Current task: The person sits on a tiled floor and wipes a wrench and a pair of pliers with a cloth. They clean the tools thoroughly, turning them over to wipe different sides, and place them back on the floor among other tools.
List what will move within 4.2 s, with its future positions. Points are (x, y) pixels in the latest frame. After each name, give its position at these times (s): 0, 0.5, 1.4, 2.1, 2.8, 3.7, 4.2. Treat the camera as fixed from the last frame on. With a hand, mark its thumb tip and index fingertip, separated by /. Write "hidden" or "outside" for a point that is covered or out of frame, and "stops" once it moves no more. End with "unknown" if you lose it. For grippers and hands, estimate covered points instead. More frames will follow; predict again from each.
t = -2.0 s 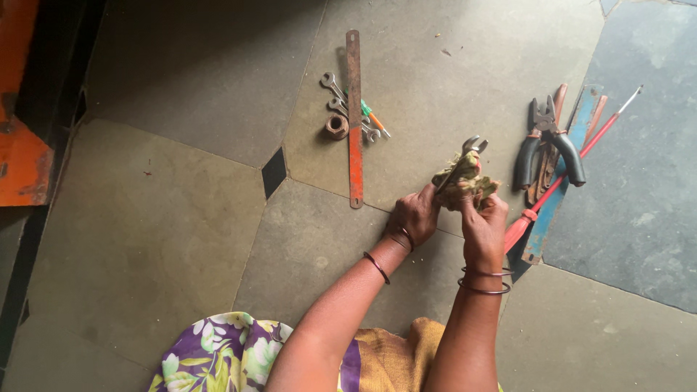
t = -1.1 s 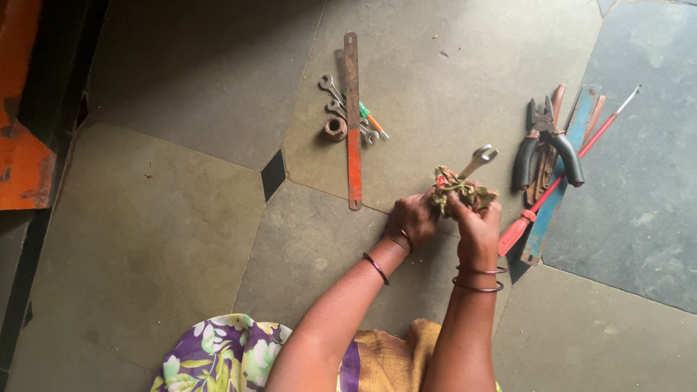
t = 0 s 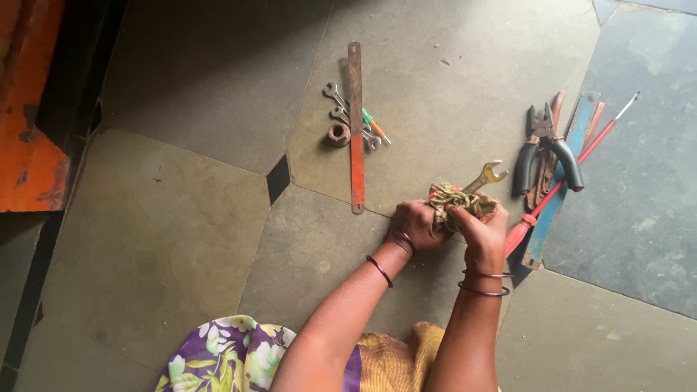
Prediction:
large silver open-ended wrench: (464, 194) (483, 190) (471, 184) (482, 194) (473, 212) (452, 177) (473, 203)
crumpled green floral cloth: (457, 205) (477, 198) (475, 198) (488, 207) (487, 216) (446, 198) (520, 197)
left hand: (454, 223)/(438, 223) (453, 207)/(447, 196) (446, 206)/(443, 203) (451, 204)/(435, 176) (457, 212)/(452, 212) (432, 201)/(429, 198) (444, 216)/(441, 213)
right hand: (451, 207)/(455, 195) (472, 194)/(489, 185) (473, 195)/(474, 183) (478, 203)/(487, 192) (489, 214)/(479, 202) (449, 199)/(450, 194) (514, 185)/(525, 189)

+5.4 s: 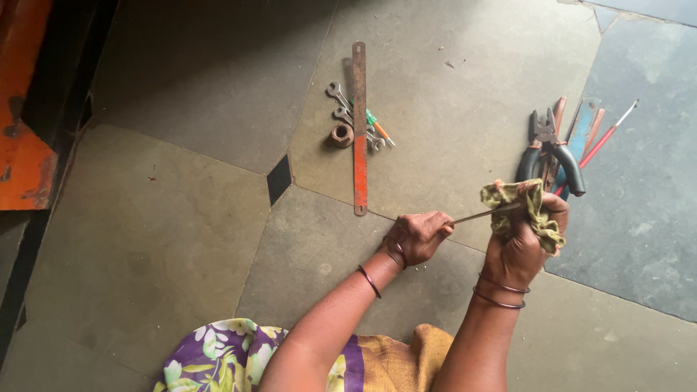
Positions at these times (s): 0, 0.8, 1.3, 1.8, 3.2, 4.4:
large silver open-ended wrench: (484, 215) (469, 228) (454, 198) (459, 196) (452, 200) (476, 222)
crumpled green floral cloth: (523, 211) (516, 225) (541, 214) (498, 195) (517, 206) (462, 226)
left hand: (450, 227)/(447, 221) (448, 233)/(446, 235) (436, 210)/(434, 213) (440, 207)/(438, 207) (450, 212)/(443, 205) (452, 223)/(445, 217)
right hand: (517, 200)/(541, 199) (516, 227)/(533, 227) (553, 204)/(567, 207) (501, 192)/(505, 178) (522, 197)/(535, 183) (467, 227)/(454, 218)

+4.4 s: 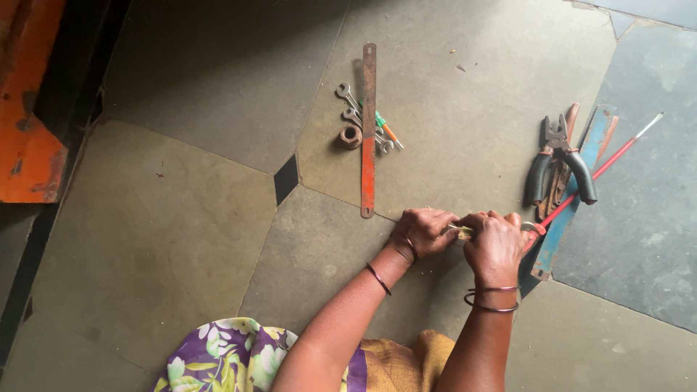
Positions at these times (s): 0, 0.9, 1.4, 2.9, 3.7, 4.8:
large silver open-ended wrench: (486, 229) (469, 203) (474, 214) (472, 209) (478, 215) (470, 208)
crumpled green floral cloth: (470, 232) (556, 215) (495, 223) (501, 212) (516, 224) (500, 219)
left hand: (461, 229)/(453, 222) (463, 229)/(438, 223) (461, 220)/(442, 217) (461, 221)/(446, 218) (464, 223)/(450, 218) (458, 215)/(446, 213)
right hand: (476, 233)/(462, 224) (561, 210)/(578, 197) (494, 213)/(494, 202) (511, 207)/(511, 187) (521, 220)/(527, 203) (506, 213)/(512, 185)

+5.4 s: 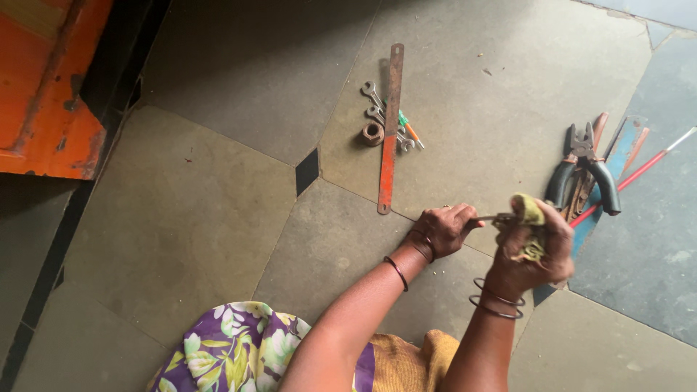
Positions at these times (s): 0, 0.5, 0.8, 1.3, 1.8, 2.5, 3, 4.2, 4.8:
large silver open-ended wrench: (489, 218) (471, 203) (479, 208) (498, 227) (487, 220) (499, 225) (495, 223) (489, 215) (484, 206)
crumpled green floral cloth: (523, 226) (478, 211) (488, 216) (486, 225) (512, 225) (545, 230) (538, 226) (525, 217) (488, 217)
left hand: (479, 223)/(470, 217) (468, 220)/(464, 207) (473, 226)/(474, 202) (473, 214)/(469, 213) (463, 209)/(459, 209) (486, 235)/(464, 225) (486, 233)/(459, 226) (482, 222)/(460, 217) (466, 216)/(460, 213)
right hand: (532, 207)/(540, 204) (473, 202)/(470, 189) (488, 206)/(485, 197) (490, 231)/(486, 228) (501, 224)/(506, 220) (549, 213)/(566, 212) (549, 218)/(560, 202) (524, 217)/(527, 208) (503, 200)/(503, 182)

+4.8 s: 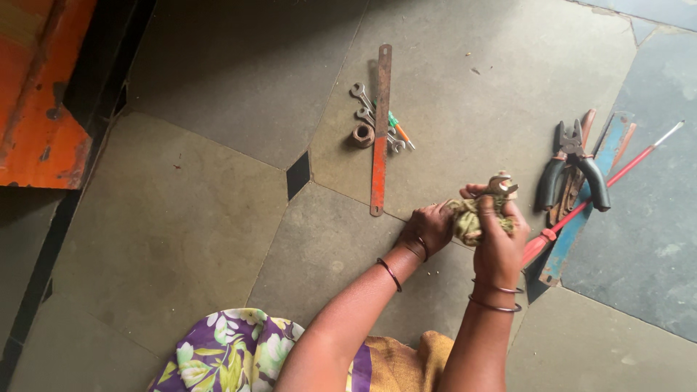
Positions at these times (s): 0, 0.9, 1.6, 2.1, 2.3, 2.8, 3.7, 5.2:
large silver open-ended wrench: (475, 204) (499, 216) (495, 220) (491, 210) (495, 213) (489, 216) (495, 215) (456, 107)
crumpled green floral cloth: (479, 216) (486, 207) (480, 216) (535, 217) (525, 218) (516, 218) (519, 217) (513, 220)
left hand: (458, 214)/(451, 212) (470, 218)/(455, 181) (465, 214)/(453, 212) (462, 210)/(453, 210) (471, 221)/(456, 215) (473, 228)/(462, 222) (469, 222)/(462, 220) (450, 120)/(446, 114)
right hand: (493, 198)/(493, 180) (497, 227)/(491, 210) (493, 231)/(481, 213) (562, 212)/(562, 195) (536, 202)/(559, 187) (532, 203)/(530, 203) (540, 205)/(534, 203) (534, 203)/(535, 196)

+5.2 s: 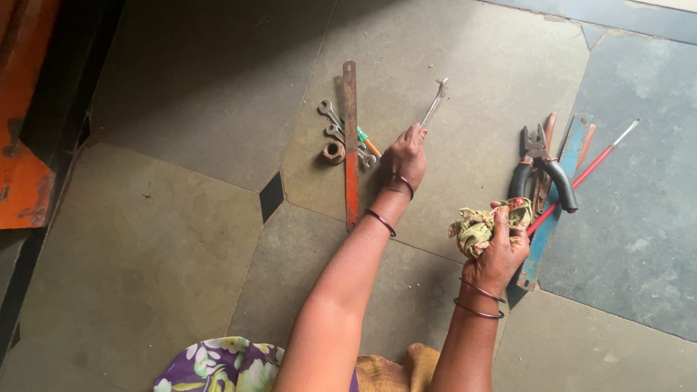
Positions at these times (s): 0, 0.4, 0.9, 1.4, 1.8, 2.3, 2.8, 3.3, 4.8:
large silver open-ended wrench: (427, 118) (430, 120) (434, 120) (435, 120) (433, 120) (420, 115) (424, 156) (444, 171) (439, 213)
crumpled green floral cloth: (488, 226) (488, 226) (488, 226) (488, 226) (489, 226) (489, 227) (487, 228) (495, 223) (451, 194)
left hand: (422, 131)/(418, 125) (428, 131)/(423, 132) (429, 134)/(423, 130) (430, 135)/(423, 133) (427, 140)/(422, 136) (415, 135)/(411, 136) (419, 170)/(415, 173) (432, 186)/(429, 183) (437, 232)/(436, 218)
right hand: (506, 209)/(507, 202) (506, 209)/(505, 203) (506, 210)/(507, 203) (507, 210)/(508, 202) (507, 211)/(509, 204) (506, 210)/(506, 204) (505, 209)/(507, 203) (520, 213)/(513, 201) (437, 206)/(450, 182)

